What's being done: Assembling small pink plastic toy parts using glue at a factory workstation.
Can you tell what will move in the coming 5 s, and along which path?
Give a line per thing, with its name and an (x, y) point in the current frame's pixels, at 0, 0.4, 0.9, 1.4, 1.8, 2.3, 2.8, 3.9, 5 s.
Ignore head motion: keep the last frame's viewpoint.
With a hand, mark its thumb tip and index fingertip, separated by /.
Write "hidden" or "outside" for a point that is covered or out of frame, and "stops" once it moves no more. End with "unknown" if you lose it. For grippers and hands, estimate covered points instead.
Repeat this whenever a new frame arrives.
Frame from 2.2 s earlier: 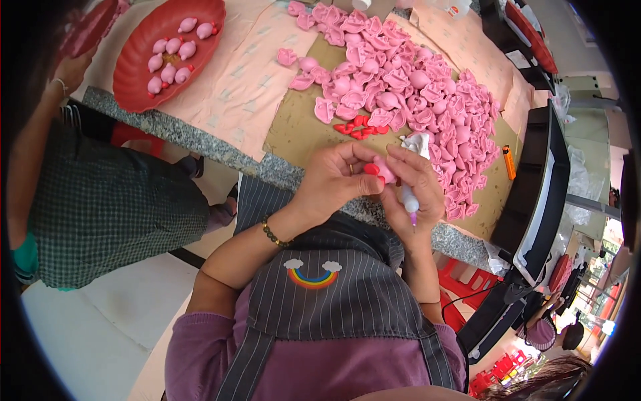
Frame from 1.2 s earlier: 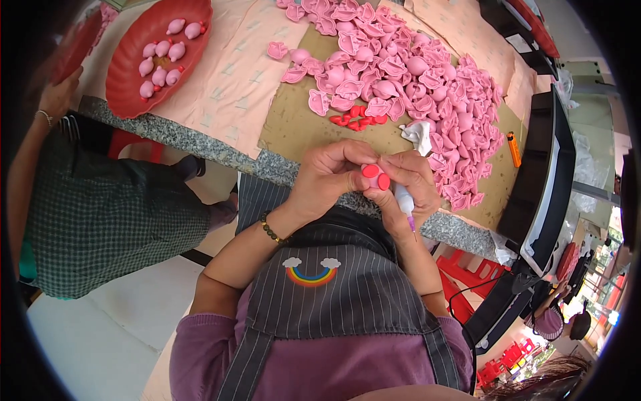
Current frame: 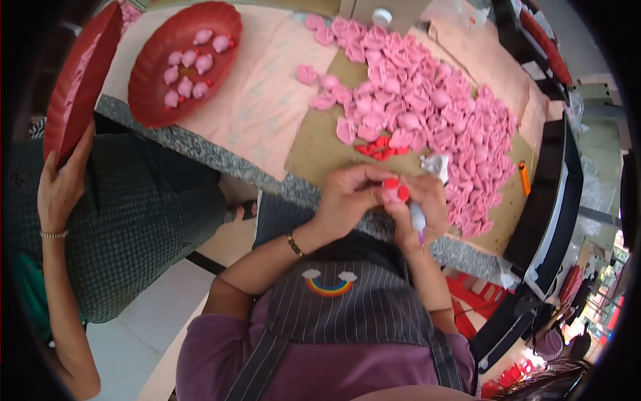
glue bottle with purple nozzle: (418, 218) (419, 210) (417, 208) (408, 213) (418, 206) (413, 206) (432, 205) (418, 215) (416, 208)
round pink toy body with red feet: (395, 191) (396, 187) (396, 189) (385, 196) (396, 191) (391, 192) (411, 188) (397, 192) (395, 187)
handful of pink plastic shells: hidden hidden (366, 50) (352, 62) outside hidden hidden hidden hidden
left hand: (388, 192)/(391, 179) (390, 185)/(395, 170) (375, 60)/(368, 35) (377, 84)/(365, 72) outside (313, 400)/outside (403, 198)/(411, 176) (391, 194)/(396, 180) (393, 193)/(396, 178)
right hand: (389, 200)/(402, 180) (389, 193)/(403, 175) (391, 197)/(397, 181) (386, 204)/(389, 188) (390, 198)/(393, 183) (390, 200)/(392, 188) (405, 199)/(414, 176) (388, 202)/(404, 182) (384, 204)/(402, 179)

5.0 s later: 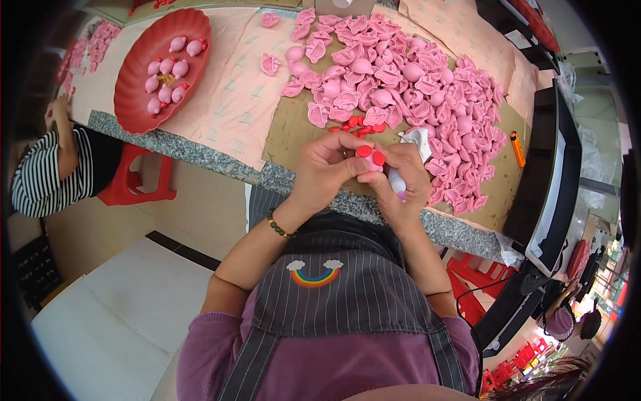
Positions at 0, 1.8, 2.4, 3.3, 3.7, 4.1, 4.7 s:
glue bottle with purple nozzle: (397, 181) (407, 179) (404, 181) (412, 180) (405, 178) (409, 183) (413, 184)
round pink toy body with red feet: (370, 159) (373, 165) (377, 166) (381, 171) (382, 167) (382, 172) (375, 158)
left hand: (368, 166)/(370, 149) (371, 174)/(371, 155) (366, 169)/(374, 152) (374, 176)/(379, 159) (373, 176)/(383, 159) (368, 173)/(381, 162) (371, 169)/(378, 144)
right hand: (360, 179)/(377, 150) (374, 171)/(380, 154) (367, 176)/(380, 150) (380, 183)/(385, 162) (388, 181)/(376, 157) (380, 180)/(383, 156) (389, 180)/(393, 153)

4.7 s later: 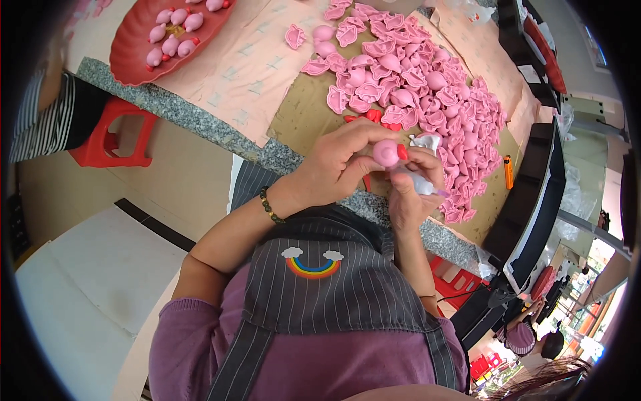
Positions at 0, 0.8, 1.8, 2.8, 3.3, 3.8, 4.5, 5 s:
glue bottle with purple nozzle: (421, 185) (400, 187) (400, 170) (380, 156) (397, 159) (412, 177) (414, 183) (416, 192)
round pink toy body with red feet: (388, 153) (373, 151) (206, 17) stops
hollow pink plastic half shell: (337, 99) (337, 99) hidden (335, 137) (347, 143) (360, 152) (371, 160) (382, 165)
small red plastic toy feet: hidden hidden (374, 131) (374, 131) (394, 139) (376, 160) (385, 163) (389, 172)
left hand: (383, 164)/(396, 140) (366, 156)/(374, 135) (311, 109)/(325, 95) (320, 130)/(341, 116) (334, 139)/(351, 124) (351, 151)/(364, 137) (363, 162)/(374, 147) (373, 174)/(383, 152)
right hand: (400, 178)/(404, 152) (368, 178)/(391, 148) (381, 151)/(388, 142) (376, 142)/(381, 131) (389, 145)/(392, 132) (378, 161)/(381, 141) (386, 170)/(390, 148) (383, 174)/(390, 159)

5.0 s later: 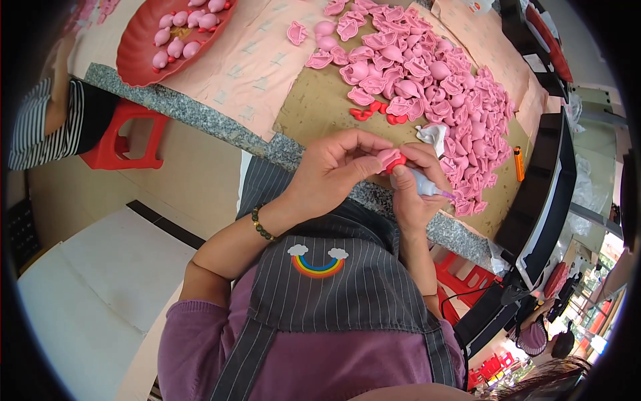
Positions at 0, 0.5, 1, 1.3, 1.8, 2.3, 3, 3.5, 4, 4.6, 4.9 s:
glue bottle with purple nozzle: (424, 184) (403, 186) (419, 183) (416, 190) (415, 187) (433, 176) (441, 191) (432, 188) stops
hollow pink plastic half shell: (389, 157) (399, 153) (389, 160) (385, 167) (384, 167) (376, 148) (379, 152) stops
small red plastic toy feet: (396, 164) (386, 158) (375, 157) (373, 163) (371, 157) (364, 145) (367, 151) stops
left hand: (379, 166)/(389, 145) (376, 167)/(390, 146) (375, 168)/(387, 147) (371, 174)/(380, 157) (372, 168)/(380, 133) (363, 152)/(374, 131) (369, 160)/(377, 140) (371, 164)/(379, 143) stops
right hand: (390, 167)/(397, 152) (378, 168)/(382, 165) (389, 170)/(397, 162) (388, 175)/(388, 157) (386, 184)/(391, 155) (418, 182)/(420, 165) (423, 193)/(444, 177) (413, 189)/(432, 175) stops

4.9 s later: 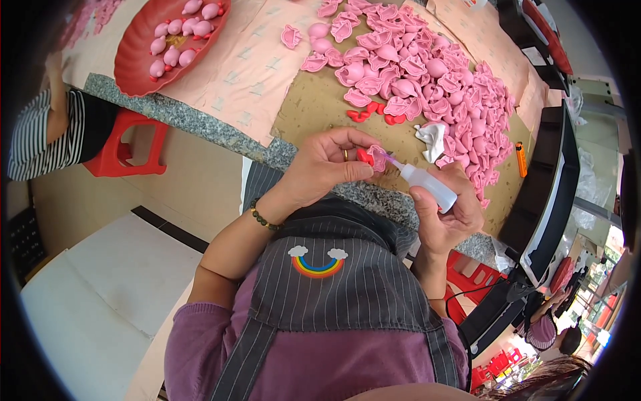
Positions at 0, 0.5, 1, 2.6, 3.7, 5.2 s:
hollow pink plastic half shell: (377, 157) (377, 158) (377, 157) (369, 141) (370, 144) (374, 149)
small red plastic toy feet: (365, 156) (365, 157) (365, 156) (356, 144) (358, 146) (362, 152)
left hand: (369, 168)/(376, 144) (368, 168)/(376, 145) (367, 168)/(375, 144) (360, 152)/(369, 125) (360, 155)/(370, 125) (364, 162)/(373, 133)

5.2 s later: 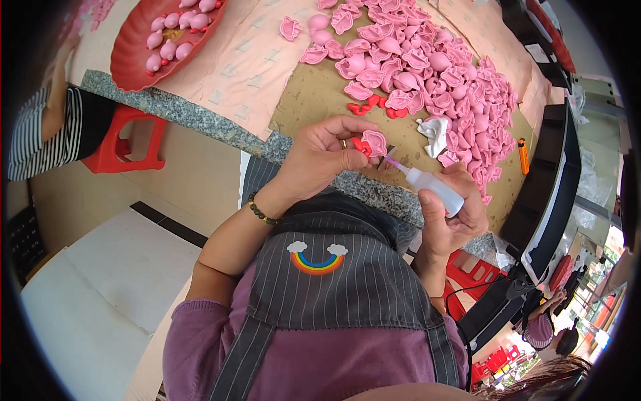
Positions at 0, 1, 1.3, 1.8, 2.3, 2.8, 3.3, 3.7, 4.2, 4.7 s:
glue bottle with purple nozzle: (437, 192) (439, 193) (432, 195) (434, 195) (428, 194) (429, 193) (431, 194) (429, 194) (461, 185) (512, 177)
left hand: (364, 156)/(374, 127) (364, 157)/(375, 130) (364, 155)/(374, 129) (365, 163)/(374, 129) (366, 168)/(373, 131) (367, 167)/(373, 132) (367, 168)/(374, 132) (366, 167)/(373, 132) (366, 160)/(372, 126) (358, 164)/(366, 129)
right hand: (417, 190)/(436, 180) (420, 190)/(440, 179) (416, 193)/(435, 182) (418, 194)/(437, 182) (412, 195)/(427, 181) (414, 193)/(428, 181) (414, 192)/(429, 180) (413, 194)/(429, 182) (456, 198)/(457, 174) (503, 160)/(506, 156)

